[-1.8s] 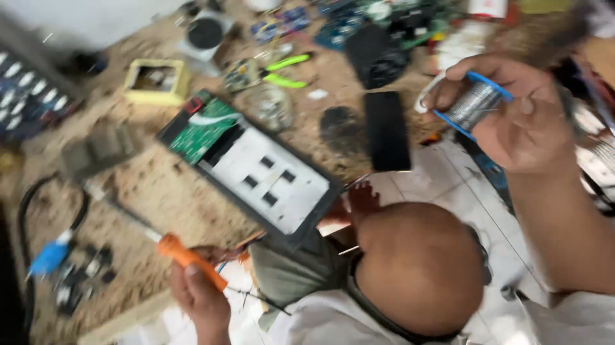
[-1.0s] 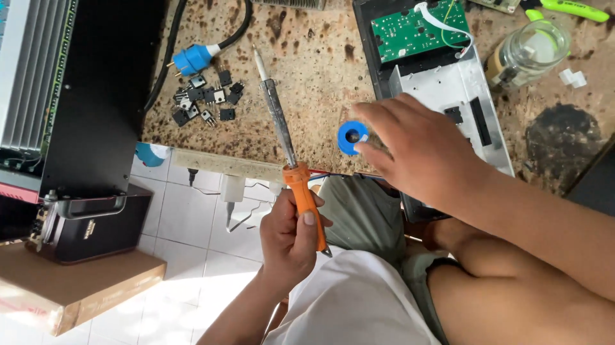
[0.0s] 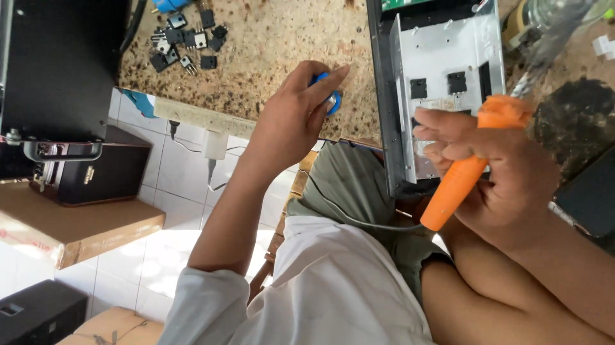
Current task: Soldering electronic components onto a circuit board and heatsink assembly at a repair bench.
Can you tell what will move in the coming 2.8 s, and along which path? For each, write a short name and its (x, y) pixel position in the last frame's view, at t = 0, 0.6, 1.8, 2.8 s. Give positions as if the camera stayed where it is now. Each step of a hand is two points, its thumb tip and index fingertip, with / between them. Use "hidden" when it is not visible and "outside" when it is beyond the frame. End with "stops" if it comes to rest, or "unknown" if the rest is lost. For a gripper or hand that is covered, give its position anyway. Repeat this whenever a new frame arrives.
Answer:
orange-handled soldering iron: (504, 113) (478, 110) outside outside
blue solder spool: (327, 95) (383, 144) (328, 130) (292, 73)
piece of solder wire: hidden hidden (453, 135) (487, 116)
left hand: (324, 102)/(341, 66) (362, 141)/(377, 135) (312, 127)/(328, 128) (306, 63)/(296, 46)
right hand: (430, 160)/(452, 151) (403, 156)/(436, 156) (553, 144)/(599, 158) outside

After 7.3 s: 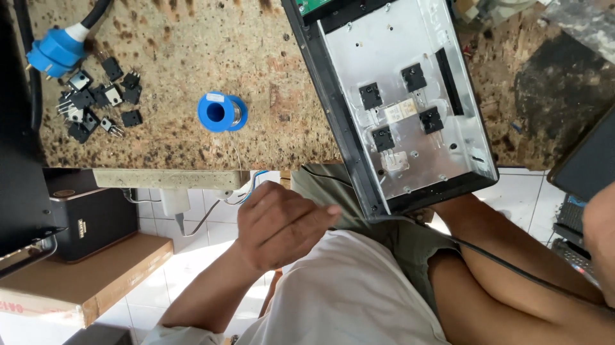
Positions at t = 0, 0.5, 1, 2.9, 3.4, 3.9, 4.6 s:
orange-handled soldering iron: hidden (590, 169) (554, 163) (528, 151) (527, 152) stops
left hand: (335, 205)/(333, 205) (319, 103)/(339, 101) (327, 91)/(348, 93) (337, 87)/(351, 93) (340, 88)/(352, 95) (341, 90)/(355, 95) (348, 92)/(357, 95)

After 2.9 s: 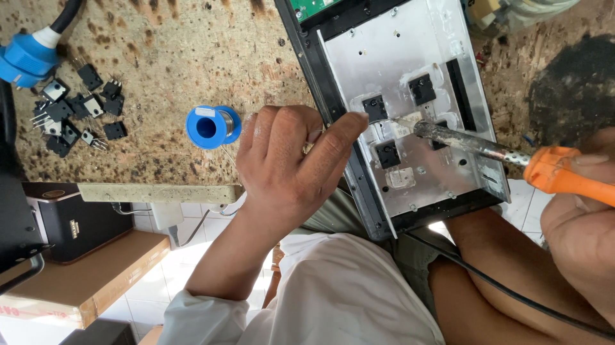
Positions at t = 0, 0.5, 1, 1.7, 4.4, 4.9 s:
orange-handled soldering iron: (544, 167) (542, 167) (542, 168) (540, 168) (607, 199) (556, 203)
piece of solder wire: (381, 121) (381, 121) (381, 122) (382, 122) (371, 105) (344, 153)
left hand: (343, 109)/(358, 114) (346, 109)/(360, 117) (347, 112)/(363, 117) (355, 113)/(365, 117) (340, 103)/(347, 97) (312, 146)/(318, 151)
right hand: (583, 179)/(547, 171) (539, 185)/(550, 167) (547, 177)/(554, 169) (548, 178)/(558, 174) (614, 196)/(612, 217) unknown

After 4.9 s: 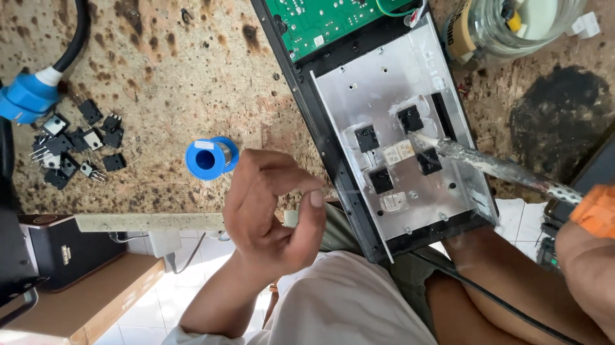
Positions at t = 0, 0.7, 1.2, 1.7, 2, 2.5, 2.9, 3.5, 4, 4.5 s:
orange-handled soldering iron: (536, 219) (337, 246) (226, 228) (115, 39) (133, 44) (141, 42) stops
white ceramic resistor: (406, 149) (406, 149) (406, 149) (406, 149) (406, 149) (406, 149) (415, 151) (412, 232) (427, 249) (434, 251)
left hand: (312, 187)/(317, 190) (317, 317)/(322, 267) (227, 317)/(265, 266) (116, 85)/(136, 104) (137, 88)/(117, 77) (349, 172)/(343, 136) (346, 191)/(339, 157) (427, 272)/(426, 258) (436, 287)/(441, 256) (443, 286)/(453, 253)

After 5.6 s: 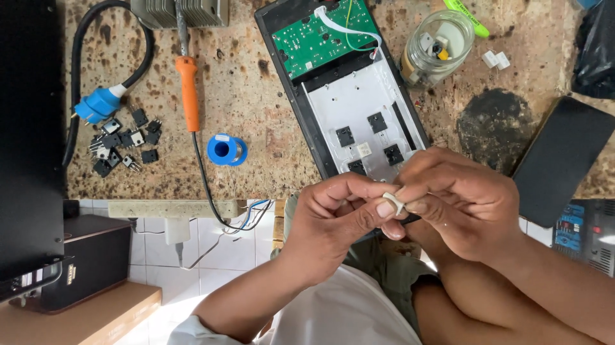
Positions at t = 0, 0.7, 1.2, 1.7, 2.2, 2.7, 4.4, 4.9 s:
white ceramic resistor: (394, 203) (382, 208) (384, 203) (439, 145) hidden hidden (384, 171) (384, 171)
left hand: (386, 207)/(395, 195) (376, 212)/(381, 199) (375, 209)/(379, 196) (360, 150)/(367, 143) (351, 134)/(362, 141) (353, 141)/(363, 141) (354, 139)/(369, 136) (363, 89)/(374, 79)
right hand: (415, 204)/(402, 192) (398, 203)/(386, 199) (399, 209)/(387, 194) (430, 146)/(428, 138) (380, 156)/(388, 156) (371, 143)/(392, 163) unknown

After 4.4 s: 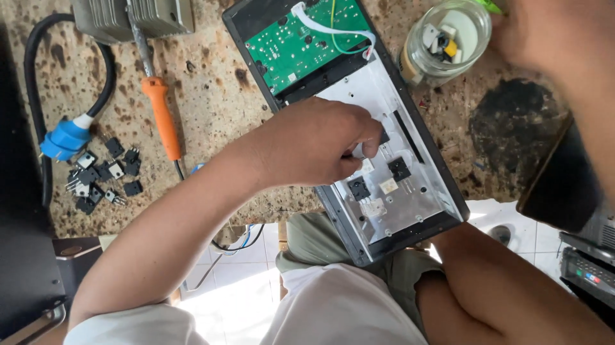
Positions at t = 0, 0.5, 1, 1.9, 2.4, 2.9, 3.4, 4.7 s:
green-handled wire cutters: hidden hidden (481, 148) (399, 129) (372, 158) (378, 145) (353, 148) (359, 149)
left hand: (351, 164)/(367, 157) (355, 120)/(368, 106) (414, 180)/(419, 132) (363, 150)/(364, 136) (362, 170)/(360, 159) (363, 214)/(362, 203) (391, 248)/(370, 198) (384, 232)/(367, 193)

